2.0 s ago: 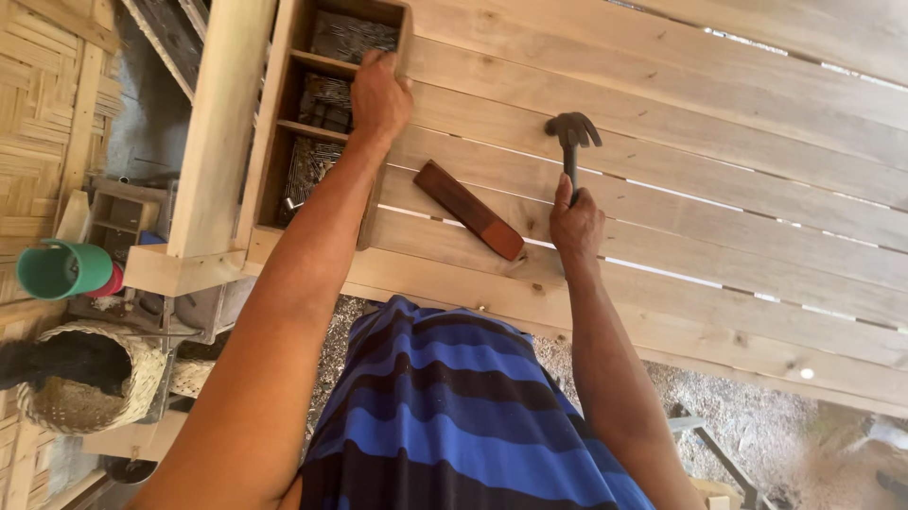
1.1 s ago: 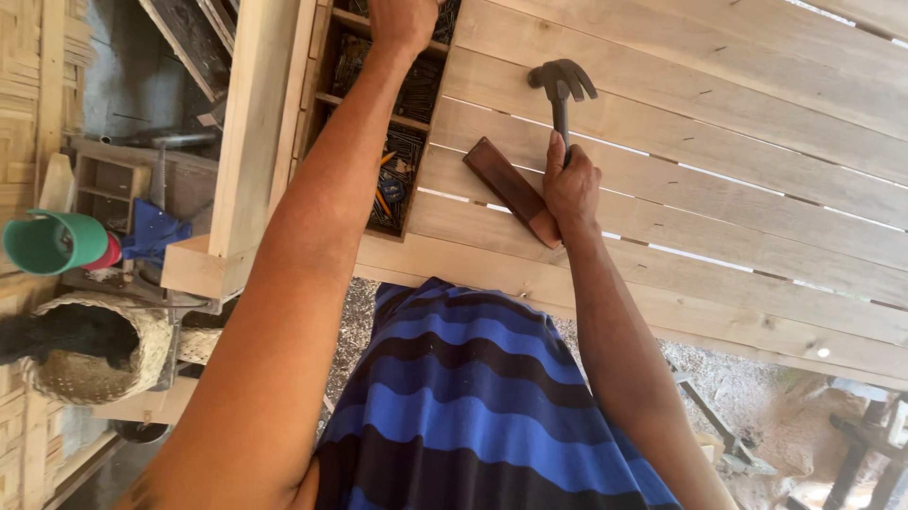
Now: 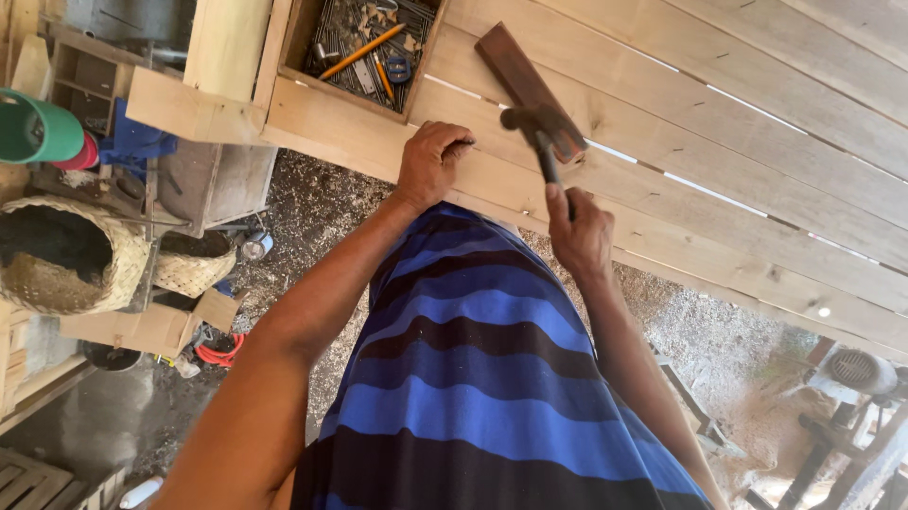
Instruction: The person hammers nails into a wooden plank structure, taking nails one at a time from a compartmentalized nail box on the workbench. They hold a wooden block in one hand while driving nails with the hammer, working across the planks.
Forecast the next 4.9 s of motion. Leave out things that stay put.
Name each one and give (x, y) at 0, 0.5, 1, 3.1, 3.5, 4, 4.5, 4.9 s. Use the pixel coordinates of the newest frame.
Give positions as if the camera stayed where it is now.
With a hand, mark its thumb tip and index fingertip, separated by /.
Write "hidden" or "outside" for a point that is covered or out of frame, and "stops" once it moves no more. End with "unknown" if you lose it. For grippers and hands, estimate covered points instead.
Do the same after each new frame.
claw hammer: (543, 150) (516, 199) (516, 196) (607, 78) (556, 142) (556, 151) (567, 144) (541, 145)
reddish-brown rectangular block: (529, 91) (529, 91) (529, 91) (578, 50) stops
small metal nail: (467, 144) (466, 170) (471, 169) hidden (476, 178) stops
left hand: (467, 148)/(468, 140) (464, 169)/(468, 163) (466, 171)/(474, 159) outside (492, 115)/(501, 102) (491, 128)/(496, 123) (484, 125)/(494, 123) (482, 130)/(498, 120)
right hand: (552, 186)/(560, 216) (521, 232)/(534, 246) (528, 232)/(538, 248) (581, 122)/(610, 117) (544, 183)/(562, 190) (548, 192)/(560, 207) (551, 189)/(562, 199) (539, 181)/(554, 201)

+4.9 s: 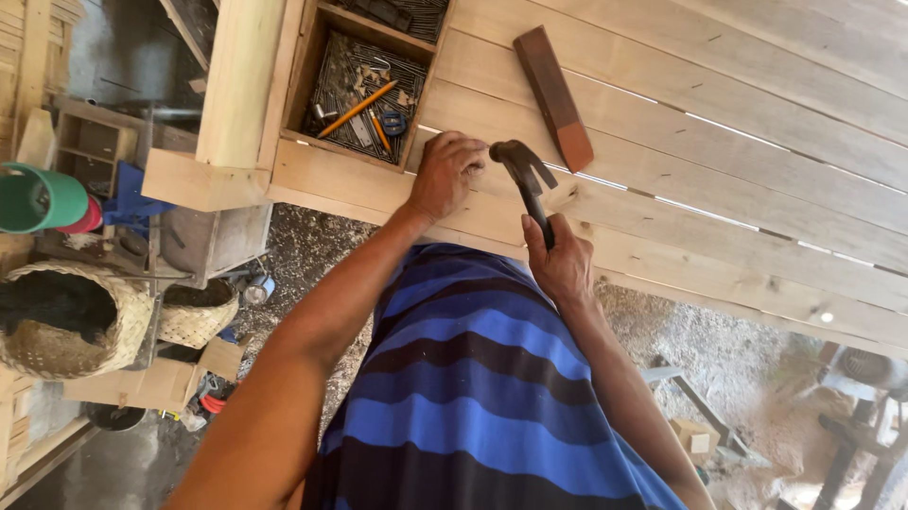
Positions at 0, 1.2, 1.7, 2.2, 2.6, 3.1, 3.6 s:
claw hammer: (526, 184) (535, 95) (583, 93) (582, 89) (548, 138) (560, 120) (570, 121)
reddish-brown rectangular block: (553, 99) (559, 90) (602, 96) stops
small metal nail: (477, 164) (470, 188) stops
right hand: (526, 219)/(543, 236) (533, 128)/(546, 148) (569, 124)/(577, 149) (566, 125)/(575, 152) (546, 169)/(560, 195) (551, 164)/(565, 189) (558, 174)/(566, 177)

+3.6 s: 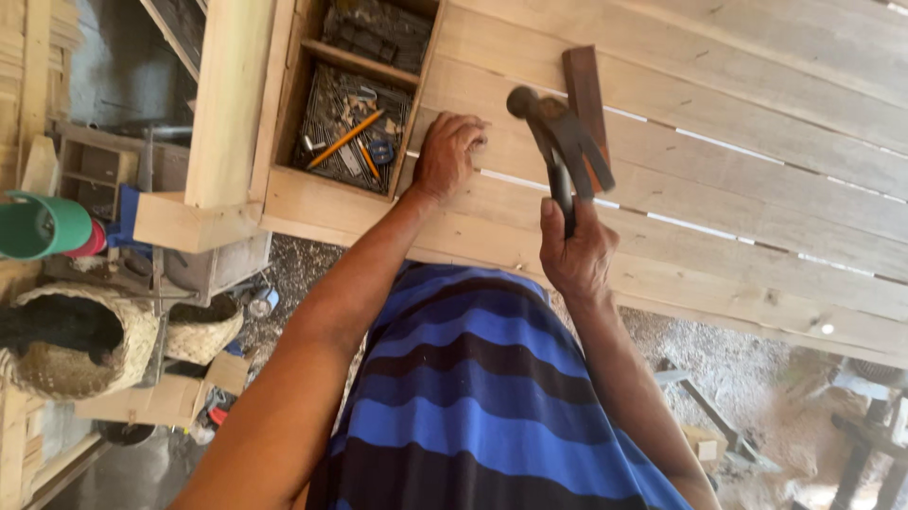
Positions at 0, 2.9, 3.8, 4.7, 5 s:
claw hammer: (556, 149) (549, 166) (578, 90) (542, 105) (548, 114)
left hand: (471, 142)/(480, 139) outside (493, 94)/(497, 94) stops
right hand: (545, 202)/(555, 203) (543, 196)/(556, 217) (563, 139)/(575, 178) (541, 150)/(553, 176) (539, 153)/(551, 169)

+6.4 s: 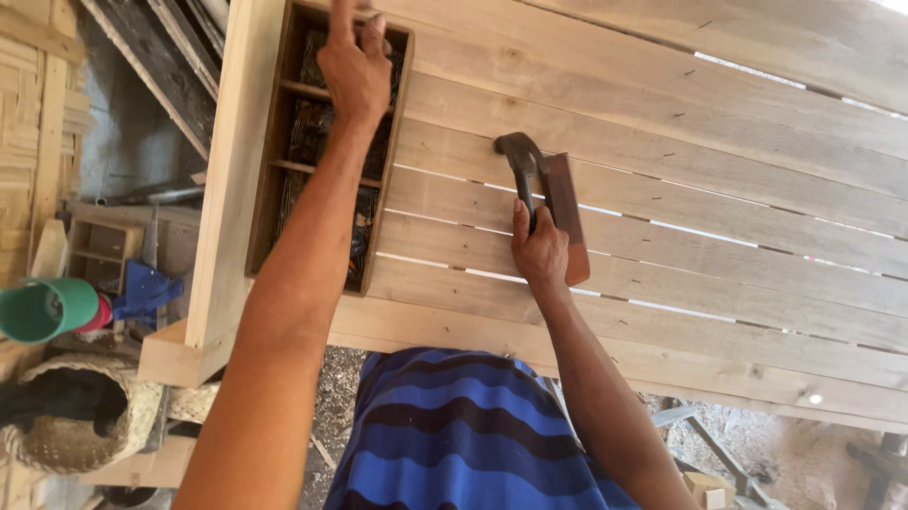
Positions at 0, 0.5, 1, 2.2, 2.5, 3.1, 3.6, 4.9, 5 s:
claw hammer: (522, 173) (530, 119) (533, 106) outside outside outside outside (529, 128) (530, 132)
left hand: (384, 17)/outside outside outside outside outside outside outside (376, 45)/(372, 47) (379, 42)/(371, 47)
right hand: (518, 204)/(530, 230) (526, 148)/(534, 183) (534, 130)/(540, 160) outside/(580, 2) outside outside outside/(572, 16) (523, 161)/(533, 190) (523, 165)/(533, 195)

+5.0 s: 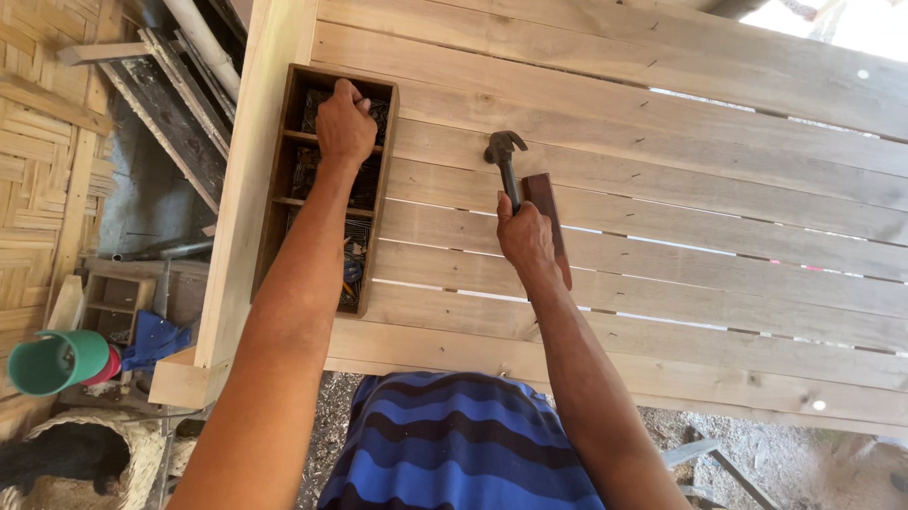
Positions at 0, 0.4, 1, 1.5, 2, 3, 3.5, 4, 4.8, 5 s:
claw hammer: (505, 164) (508, 168) (513, 175) outside outside (525, 59) (494, 145) stops
reddish-brown rectangular block: (549, 229) (549, 229) (548, 210) (540, 186) (540, 186) (540, 186) (552, 212) (548, 219) stops
small metal nail: hidden hidden (487, 18) (489, 33) (489, 37) (486, 37) stops
left hand: (368, 97)/(361, 102) (361, 96)/(362, 97) (489, 16)/(491, 11) (490, 29)/(491, 28) (490, 35)/(491, 34) (490, 33)/(491, 30) (482, 62)/(483, 28) unknown
right hand: (501, 193)/(514, 220) (502, 195)/(513, 226) (510, 196)/(523, 231) (555, 43)/(562, 90) (532, 38)/(541, 79) (521, 96)/(530, 132) (492, 172)/(504, 199) stops

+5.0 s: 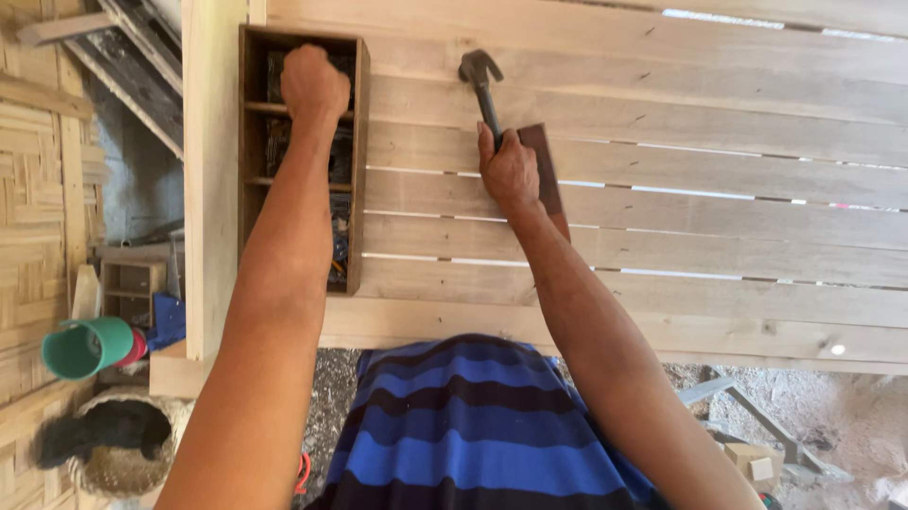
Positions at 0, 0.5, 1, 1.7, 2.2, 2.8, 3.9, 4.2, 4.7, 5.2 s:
claw hammer: (484, 92) (483, 92) (486, 92) (512, 70) outside outside (497, 100) (496, 101) stops
small metal nail: hidden hidden (361, 25) outside (463, 4) stops
small metal nail: hidden hidden hidden hidden hidden hidden hidden hidden (385, 22) (449, 33)
left hand: (329, 69)/(328, 71) (332, 56)/(337, 54) (369, 23)/(366, 7) outside (465, 13)/(467, 4) (465, 11)/(468, 2) (337, 68)/(331, 60) (330, 55)/(323, 48) (381, 25)/(385, 13) (448, 33)/(450, 27)
right hand: (480, 127)/(498, 151) (481, 125)/(497, 155) (484, 126)/(499, 153) (510, 101)/(524, 134) (509, 24)/(527, 78) (507, 29)/(518, 73) (487, 130)/(500, 165) stops

